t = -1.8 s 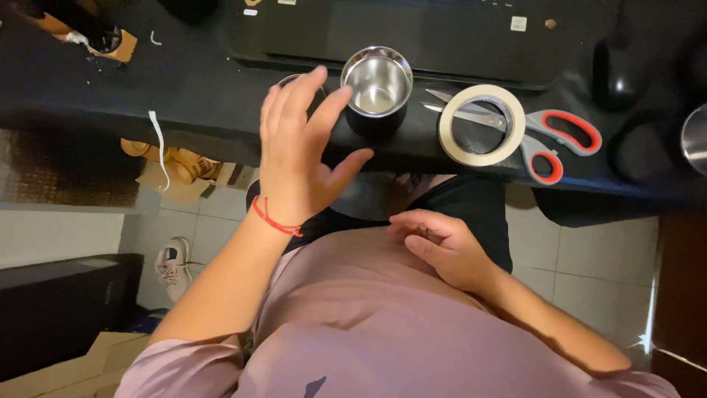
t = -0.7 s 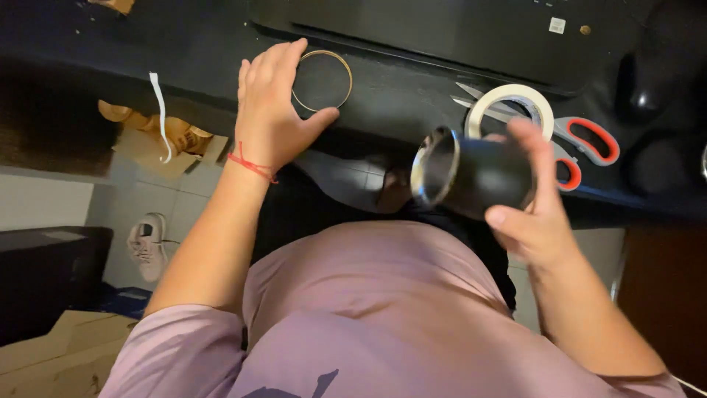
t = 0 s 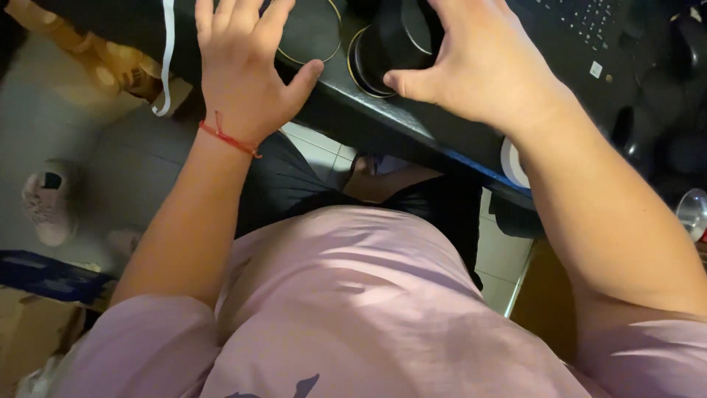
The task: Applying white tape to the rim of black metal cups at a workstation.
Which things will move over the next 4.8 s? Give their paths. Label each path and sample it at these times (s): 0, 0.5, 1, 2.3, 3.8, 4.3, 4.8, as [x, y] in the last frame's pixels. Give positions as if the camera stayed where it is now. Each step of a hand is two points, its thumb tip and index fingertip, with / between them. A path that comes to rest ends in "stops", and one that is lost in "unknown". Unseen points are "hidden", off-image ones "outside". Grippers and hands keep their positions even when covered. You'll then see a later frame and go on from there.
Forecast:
black metal cup with steel interior: [398, 44] [390, 52] [394, 57] [394, 57] [488, 86] [480, 84] [456, 80]
left hand: [324, 61]/outside [321, 64]/[291, 12] [325, 59]/outside [418, 97]/[474, 35] [452, 128]/[484, 36] [444, 118]/[485, 5] [430, 125]/[452, 34]
right hand: [393, 80]/outside [385, 81]/[393, 17] unknown

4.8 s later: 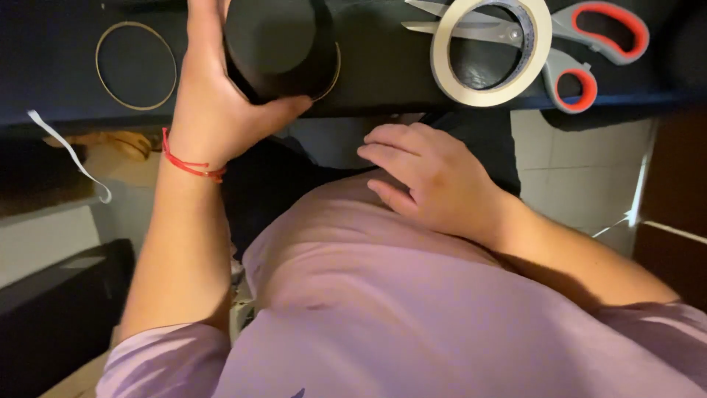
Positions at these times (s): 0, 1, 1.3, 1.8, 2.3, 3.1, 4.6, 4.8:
black metal cup with steel interior: [281, 46] [288, 67] [294, 60] [290, 63] [290, 63] [290, 63] [346, 182] [335, 92]
thin gold ring: [296, 63] [296, 63] [296, 63] [296, 63] [296, 63] [296, 63] [119, 72] [127, 75]
left hand: [307, 101]/outside [275, 104]/[253, 66] [288, 101]/[250, 70] [275, 101]/[251, 70] [269, 98]/[255, 71] [267, 96]/[248, 68] [135, 112]/[140, 128] [153, 113]/[146, 119]

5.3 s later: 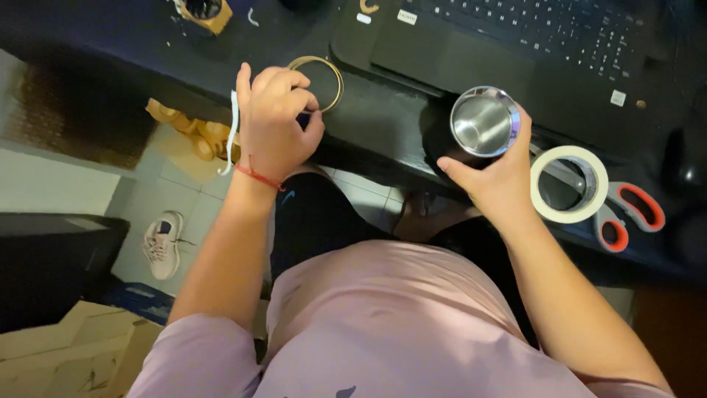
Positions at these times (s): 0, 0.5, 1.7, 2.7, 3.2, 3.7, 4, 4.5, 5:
black metal cup with steel interior: hidden outside [491, 222] [548, 243] [540, 256] [488, 265] [468, 249] stops
short white tape strip: hidden hidden [487, 199] [537, 229] [516, 230] [453, 236] [437, 229] stops
left hand: [311, 108]/[309, 119] outside [448, 231]/[446, 227] [501, 259]/[500, 259] [485, 269]/[482, 257] [443, 275]/[442, 262] [429, 270]/[425, 258] [420, 267]/[414, 250] [420, 263]/[405, 252]
right hand: [444, 161]/[505, 103] [485, 170]/[551, 117] [529, 289]/[501, 185] [607, 308]/[560, 202] [514, 317]/[601, 235] [456, 288]/[526, 275] [471, 311]/[508, 203] [456, 305]/[506, 217] [457, 305]/[504, 218]

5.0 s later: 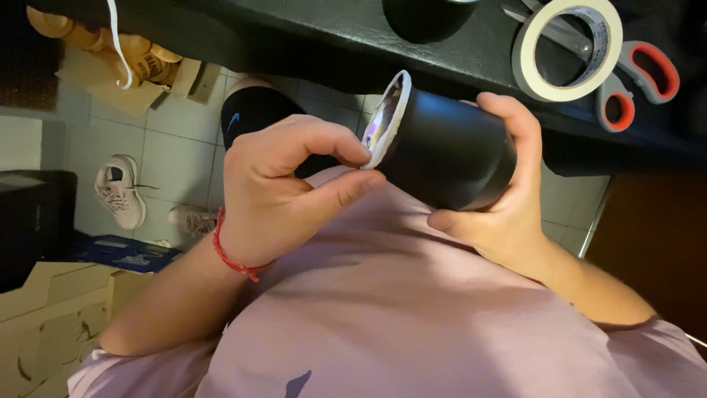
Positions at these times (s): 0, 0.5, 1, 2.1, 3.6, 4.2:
black metal cup with steel interior: [440, 146] [438, 145] [435, 145] [420, 138] [465, 119] [445, 144]
short white tape strip: [394, 124] [391, 122] [388, 122] [379, 176] [297, 143] [245, 8]
white tape strip: hidden hidden hidden [388, 122] [513, 113] [474, 148]
left hand: [381, 173]/[359, 160] [371, 165]/[356, 167] [368, 166]/[353, 168] [362, 214]/[365, 223] [314, 165]/[296, 185] [229, 51]/[233, 50]
right hand: [431, 219]/[489, 100] [429, 219]/[488, 102] [425, 219]/[485, 101] [465, 151]/[414, 120] [535, 139]/[450, 98] [514, 161]/[419, 119]

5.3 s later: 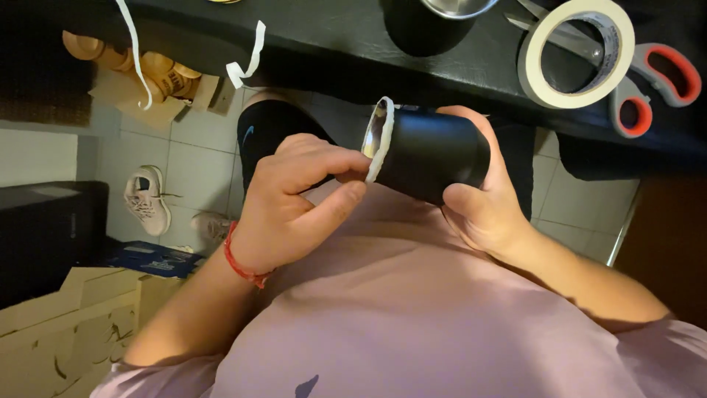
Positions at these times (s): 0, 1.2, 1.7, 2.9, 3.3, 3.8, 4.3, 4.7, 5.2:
black metal cup with steel interior: [426, 150] [419, 162] [403, 172] [403, 220] [401, 224] [405, 204] [414, 179] [412, 170] [415, 166]
white tape strip: [383, 142] [367, 155] [351, 155] [225, 50] [304, 21] [305, 48] stops
long white tape strip: hidden hidden hidden [345, 220] [342, 224] [348, 204] [366, 172] [366, 161] [373, 160]
left hand: [359, 183]/[370, 173] [355, 159]/[350, 175] [282, 143]/[303, 115] [180, 46]/[218, 61] [300, 61]/[301, 58] [310, 119]/[303, 29] [347, 235]/[350, 204] [358, 203]/[344, 208] [368, 199]/[350, 205]
right hand: [443, 192]/[443, 115] [438, 186]/[424, 124] [407, 220]/[424, 131] [414, 263]/[421, 209] [411, 267]/[417, 207] [406, 256]/[423, 178] [411, 235]/[444, 141] [412, 229]/[444, 131] [433, 205]/[434, 127]

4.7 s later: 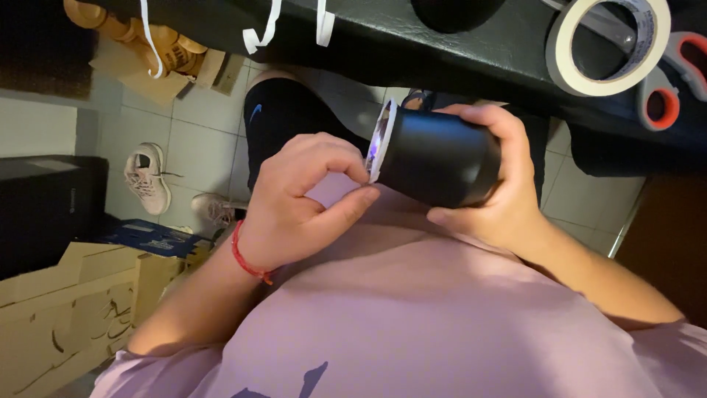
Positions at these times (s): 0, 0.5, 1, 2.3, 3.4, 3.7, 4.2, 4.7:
black metal cup with steel interior: [433, 153] [435, 149] [432, 145] [487, 115] [416, 178] [402, 176] [399, 152] [434, 163]
long white tape strip: [384, 142] [392, 141] [385, 129] [369, 153] [313, 113] [313, 110] [144, 300] [362, 120]
left hand: [375, 185]/[360, 189] [385, 182]/[366, 187] [379, 167]/[370, 167] [293, 239]/[269, 211] [259, 73]/[294, 80] [226, 34]/[272, 43] [5, 256]/[75, 221] [378, 53]/[379, 92]
right hand: [427, 215]/[469, 113] [451, 191]/[455, 110] [448, 191]/[455, 110] [565, 119]/[476, 104] [441, 202]/[421, 133] [429, 175]/[402, 145] [419, 138]/[402, 132] [491, 182]/[441, 110]

